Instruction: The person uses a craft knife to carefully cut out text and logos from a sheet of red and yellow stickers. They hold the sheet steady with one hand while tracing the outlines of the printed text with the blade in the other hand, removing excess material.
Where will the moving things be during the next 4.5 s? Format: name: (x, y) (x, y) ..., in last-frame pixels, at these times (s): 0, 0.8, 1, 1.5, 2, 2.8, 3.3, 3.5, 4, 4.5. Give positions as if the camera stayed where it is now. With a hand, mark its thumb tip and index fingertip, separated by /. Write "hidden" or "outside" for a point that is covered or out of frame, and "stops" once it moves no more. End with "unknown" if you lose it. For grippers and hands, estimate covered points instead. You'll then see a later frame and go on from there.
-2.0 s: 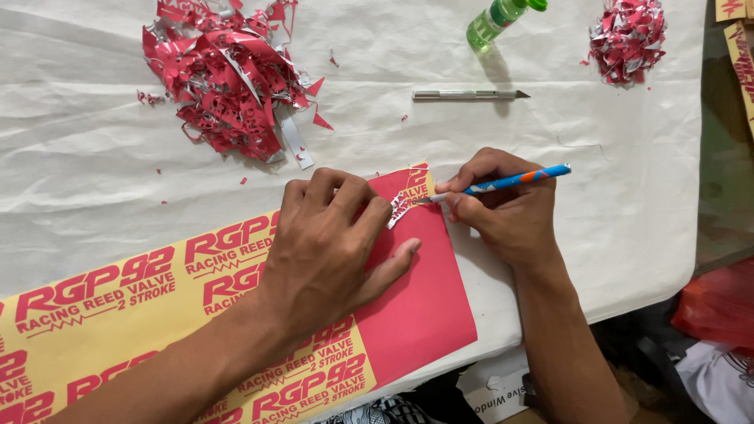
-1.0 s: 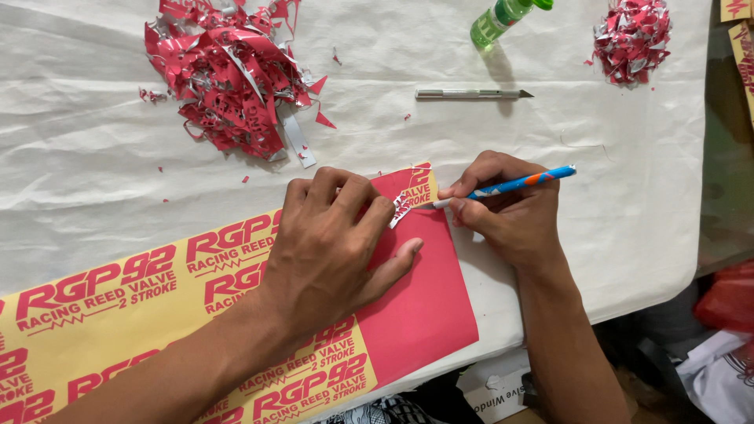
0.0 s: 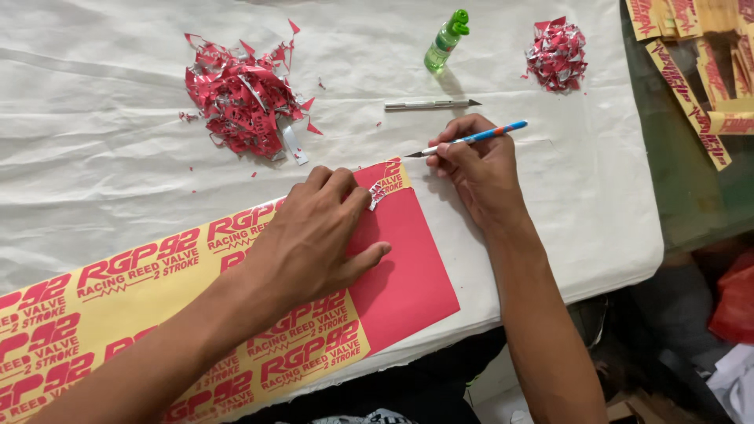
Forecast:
blue and orange craft knife: (469, 139) (450, 148) (448, 149) (445, 154) (442, 155) (442, 153) (441, 154) (444, 152) (437, 158) (442, 146)
strip of red and silver excess vinyl: (376, 196) (365, 193) (364, 190) (363, 188) (363, 190) (359, 188) stops
left hand: (390, 250)/(357, 214) (367, 233)/(352, 210) (365, 227)/(350, 208) (365, 223)/(352, 205) (365, 222)/(350, 204) (361, 219)/(345, 205) (360, 218)/(344, 204) (361, 217)/(344, 205) (361, 218)/(344, 206) (358, 214)/(338, 203)
right hand: (438, 145)/(446, 140) (420, 167)/(428, 162) (418, 169)/(426, 162) (415, 170)/(421, 166) (414, 174)/(421, 168) (413, 167)/(420, 163) (411, 168)/(419, 165) (414, 169)/(422, 162) (407, 172)/(414, 168) (411, 158)/(421, 155)

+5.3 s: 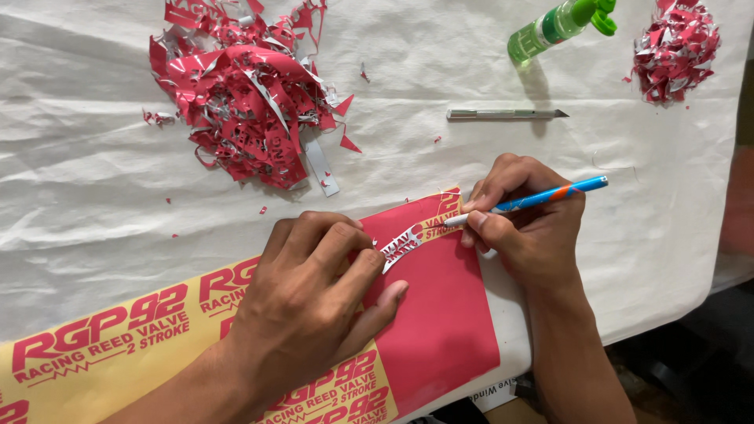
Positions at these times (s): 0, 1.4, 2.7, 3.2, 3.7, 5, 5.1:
strip of red and silver excess vinyl: (398, 247) (394, 249) (393, 252) (392, 252) (388, 255) stops
left hand: (404, 275)/(372, 268) (402, 272)/(358, 275) (403, 275)/(357, 274) (400, 272)/(355, 278) stops

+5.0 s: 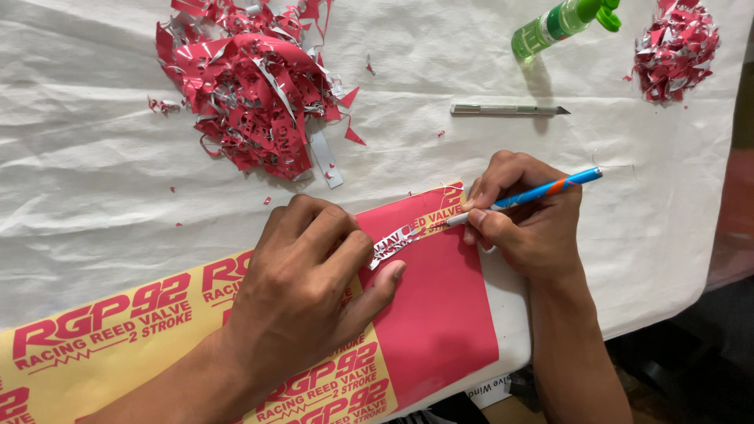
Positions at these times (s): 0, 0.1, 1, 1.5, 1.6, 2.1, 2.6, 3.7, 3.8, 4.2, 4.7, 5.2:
blue and orange craft knife: (521, 199) (520, 198) (518, 200) (515, 200) (515, 201) (517, 201) (515, 204) (514, 208) (513, 210) (522, 203) (504, 192) (474, 196)
right hand: (470, 207)/(485, 205) (471, 207)/(487, 206) (469, 208)/(482, 208) (465, 209)/(481, 209) (466, 211)/(480, 211) (464, 210)/(481, 209) (463, 211)/(478, 212) (463, 219)/(477, 216) (460, 221)/(474, 217) (468, 211)/(484, 206) (456, 201)/(458, 190) (408, 230)/(438, 204)

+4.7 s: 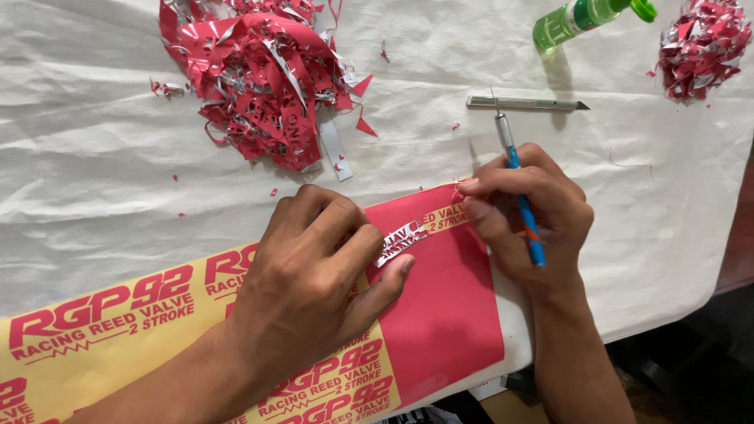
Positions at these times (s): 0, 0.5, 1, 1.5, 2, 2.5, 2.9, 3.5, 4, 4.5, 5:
blue and orange craft knife: (520, 188) (489, 192) (485, 188) (486, 187) (485, 187) (481, 200) (468, 211) (469, 211) (468, 211) (471, 216) (483, 225)
right hand: (468, 197)/(471, 186) (418, 226)/(450, 199) (415, 219)/(448, 203) (419, 218)/(452, 203) (415, 221)/(452, 205) (443, 217)/(437, 220) (434, 229)/(425, 224) (440, 226)/(429, 226) (444, 223)/(428, 224) (458, 220)/(427, 226) (463, 219)/(439, 221)

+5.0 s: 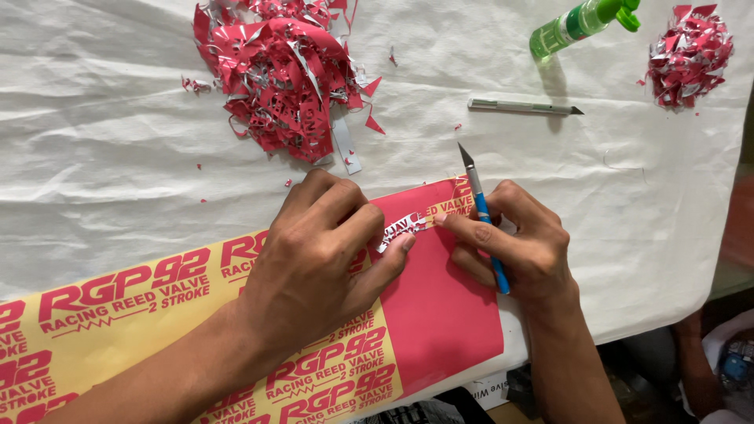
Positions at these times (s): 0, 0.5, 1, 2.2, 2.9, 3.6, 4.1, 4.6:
blue and orange craft knife: (484, 219) (470, 229) (477, 227) (494, 223) (531, 225) (528, 203) (524, 206) (524, 209)
left hand: (413, 232)/(370, 242) (412, 235)/(369, 246) (411, 238)/(366, 245) (411, 236)/(366, 250) (411, 234)/(362, 252) (411, 234)/(359, 253) stops
right hand: (465, 214)/(443, 214) (442, 227)/(433, 221) (444, 244)/(436, 218) (484, 213)/(451, 216) (504, 226)/(503, 219) (472, 194)/(494, 203) (466, 198)/(489, 208) (467, 198)/(489, 206)

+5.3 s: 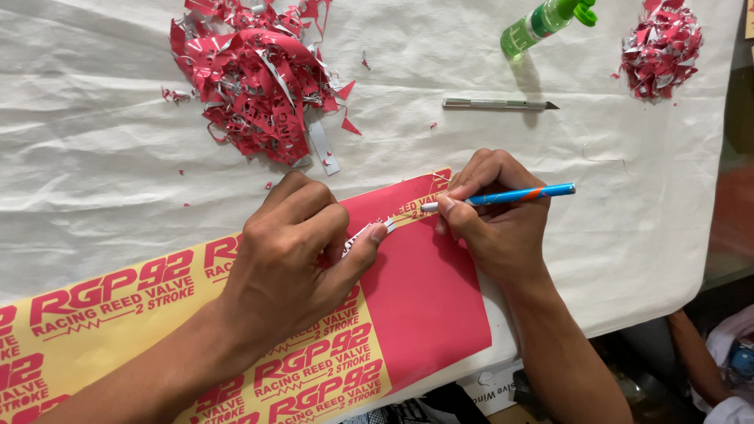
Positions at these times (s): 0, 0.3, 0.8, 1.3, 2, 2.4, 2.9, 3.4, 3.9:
strip of red and silver excess vinyl: (365, 232) (365, 231) (362, 229) (361, 228) (359, 230) (359, 229) (357, 231) (349, 239) (370, 245)
left hand: (382, 224)/(327, 259) (377, 222)/(327, 258) (377, 222)/(324, 259) (377, 222)/(324, 259) (375, 222)/(322, 259) (377, 222)/(320, 260) (376, 221)/(320, 260) (375, 222)/(319, 260) (409, 255)/(346, 261)

